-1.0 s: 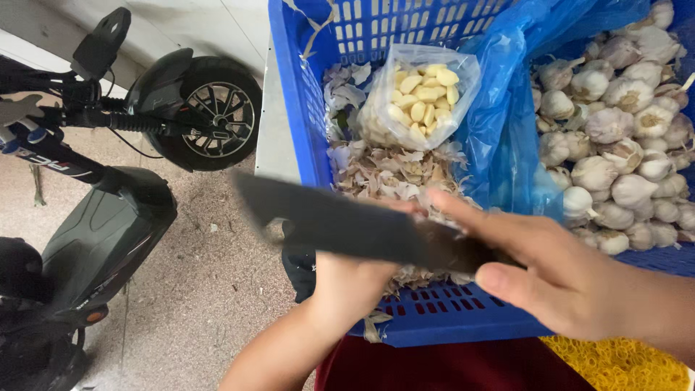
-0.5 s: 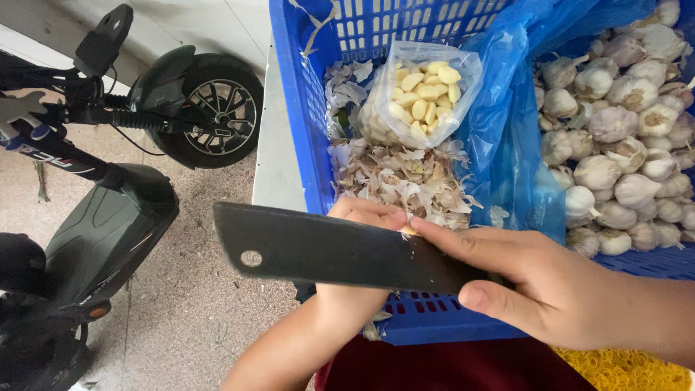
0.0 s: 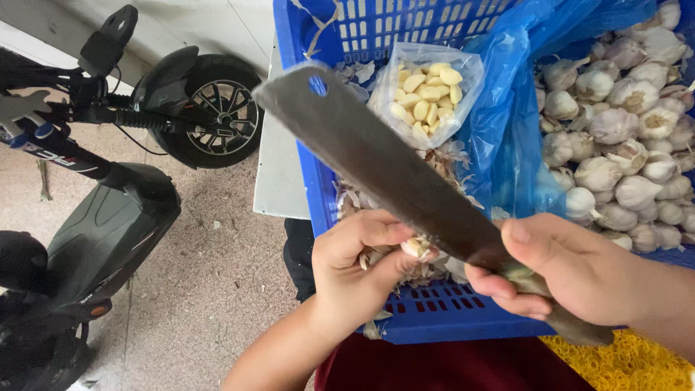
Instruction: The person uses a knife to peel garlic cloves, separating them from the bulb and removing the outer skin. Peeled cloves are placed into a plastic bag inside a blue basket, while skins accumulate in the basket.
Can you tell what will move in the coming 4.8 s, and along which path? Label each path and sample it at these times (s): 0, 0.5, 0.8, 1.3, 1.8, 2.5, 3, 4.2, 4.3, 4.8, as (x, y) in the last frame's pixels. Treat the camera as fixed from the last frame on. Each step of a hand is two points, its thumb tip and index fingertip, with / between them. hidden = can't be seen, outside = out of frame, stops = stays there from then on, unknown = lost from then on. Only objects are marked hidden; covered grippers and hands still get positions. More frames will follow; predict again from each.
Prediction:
dark cleaver knife: (424, 201) (401, 229) (390, 258) (440, 155) (388, 254) (396, 214) (416, 171) (392, 238) (385, 244) (389, 233)
plump garlic clove: (415, 248) (397, 205) (412, 223) (394, 235) (393, 218) (413, 212) (426, 221) (405, 216) (409, 221) (404, 206)
partial garlic bulb with loose skin: (367, 260) (359, 248) hidden hidden hidden (369, 233) (385, 261) hidden hidden (386, 271)
left hand: (418, 251)/(403, 236) (399, 227)/(388, 187) (420, 237)/(414, 194) (401, 238)/(401, 212) (405, 236)/(387, 210) (408, 236)/(398, 213) (413, 233)/(420, 212) (405, 234)/(390, 213) (408, 234)/(395, 215) (396, 225)/(405, 192)
right hand: (514, 227)/(490, 290) (485, 265)/(442, 208) (459, 291)/(422, 207) (522, 205)/(500, 252) (472, 281)/(439, 205) (496, 264)/(433, 207) (507, 229)/(440, 216) (476, 269)/(441, 198) (478, 278)/(439, 206) (463, 271)/(430, 193)

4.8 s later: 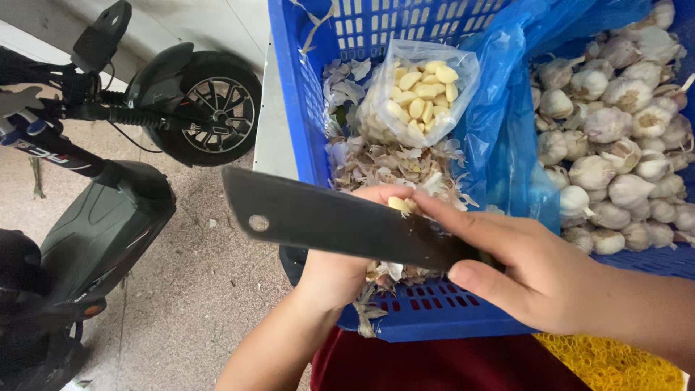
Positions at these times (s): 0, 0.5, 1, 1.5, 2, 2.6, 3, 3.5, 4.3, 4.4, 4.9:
dark cleaver knife: (386, 232) (378, 240) (526, 124) (471, 123) (421, 174) (398, 211) (395, 229) (424, 177) (405, 212) (393, 237) (441, 171)
plump garlic clove: (401, 205) (396, 203) (400, 160) hidden hidden hidden hidden hidden hidden hidden hidden
slender garlic clove: hidden hidden hidden hidden (384, 202) (413, 199) (416, 215) (425, 218) (409, 211) (407, 210) (398, 209)
partial garlic bulb with loose skin: (382, 270) (383, 248) (384, 226) (385, 204) (380, 240) hidden hidden hidden (357, 227) stops
left hand: (393, 225)/(403, 192) (387, 210)/(397, 189) (399, 165)/(408, 136) (394, 172)/(414, 131) (379, 214)/(396, 178) (411, 229)/(420, 189) (409, 230)/(410, 205) (421, 237)/(420, 200) (402, 220)/(392, 195) (407, 235)/(398, 205) (398, 224)/(385, 209)
right hand: (459, 271)/(427, 193) (464, 276)/(431, 209) (578, 192)/(522, 231) (560, 206)/(476, 212) (501, 222)/(440, 188) (466, 252)/(431, 190) (477, 268)/(429, 204) (501, 227)/(467, 267) (489, 256)/(449, 198) (488, 272)/(449, 193) (515, 234)/(450, 178)

